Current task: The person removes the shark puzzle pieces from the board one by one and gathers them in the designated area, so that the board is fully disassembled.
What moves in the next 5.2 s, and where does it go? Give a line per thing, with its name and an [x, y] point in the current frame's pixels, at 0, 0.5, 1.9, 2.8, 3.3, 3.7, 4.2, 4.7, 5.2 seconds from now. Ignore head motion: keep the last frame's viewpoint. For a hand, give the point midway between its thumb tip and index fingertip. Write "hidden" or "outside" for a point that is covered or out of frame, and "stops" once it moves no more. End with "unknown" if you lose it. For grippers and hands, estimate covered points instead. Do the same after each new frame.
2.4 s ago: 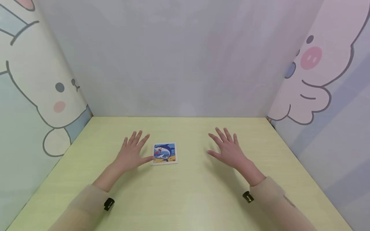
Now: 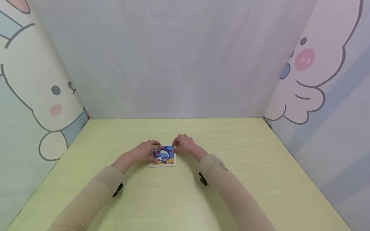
light blue corner puzzle piece: [171, 148] [170, 148] [171, 149] [189, 141] [206, 137] [211, 139] stops
right hand: [172, 151] [172, 149] [171, 151] [190, 139] [208, 135] [213, 137] [214, 138] [207, 136] [192, 137]

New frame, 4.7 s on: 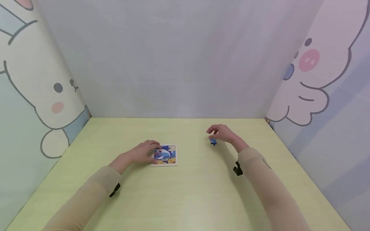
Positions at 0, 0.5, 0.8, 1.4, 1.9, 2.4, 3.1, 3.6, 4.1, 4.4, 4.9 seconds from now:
dark blue edge puzzle piece: [165, 148] [165, 148] [165, 148] [165, 148] [165, 148] [165, 148] [165, 148] [165, 147] [165, 147] [166, 143] [179, 138]
right hand: [209, 136] [194, 137] [184, 141] [171, 150] [169, 152] [169, 151] [168, 150] [168, 150] [168, 149] [169, 144] [181, 139]

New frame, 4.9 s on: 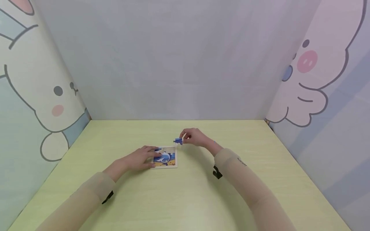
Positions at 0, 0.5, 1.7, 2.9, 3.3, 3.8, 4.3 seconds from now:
dark blue edge puzzle piece: [178, 141] [194, 140] [202, 144] stops
right hand: [181, 141] [196, 140] [203, 141] [175, 139] [166, 144] [161, 151] [160, 154]

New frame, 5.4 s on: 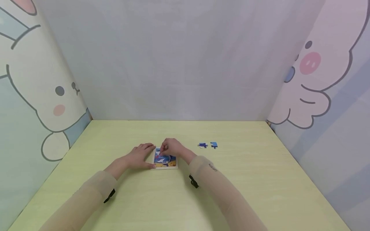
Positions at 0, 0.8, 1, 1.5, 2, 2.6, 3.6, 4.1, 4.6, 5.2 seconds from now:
blue and white corner puzzle piece: [158, 151] [161, 152] [161, 151] [170, 147] [181, 144] [191, 144] stops
right hand: [160, 155] [160, 154] [160, 153] [169, 149] [182, 145] [192, 145] [182, 147] [176, 156] [173, 159] [173, 160]

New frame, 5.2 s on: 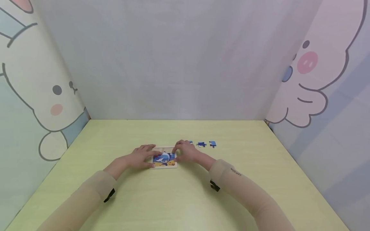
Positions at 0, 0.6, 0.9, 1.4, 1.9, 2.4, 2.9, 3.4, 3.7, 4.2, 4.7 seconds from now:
blue shark-body edge puzzle piece: [172, 156] [172, 155] [171, 155] [175, 153] [189, 147] [205, 147] [214, 151] [216, 154] stops
right hand: [172, 159] [172, 156] [172, 155] [177, 152] [192, 148] [208, 147] [218, 152] [219, 154] [218, 154] [211, 147] [200, 143]

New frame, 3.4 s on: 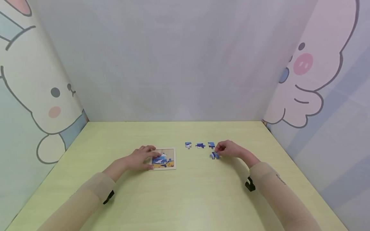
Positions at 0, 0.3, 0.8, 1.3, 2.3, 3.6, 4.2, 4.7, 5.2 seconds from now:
right hand: [218, 155] [217, 155] [210, 148] [199, 144] [170, 150] [163, 157] [163, 157] [163, 155] [164, 151]

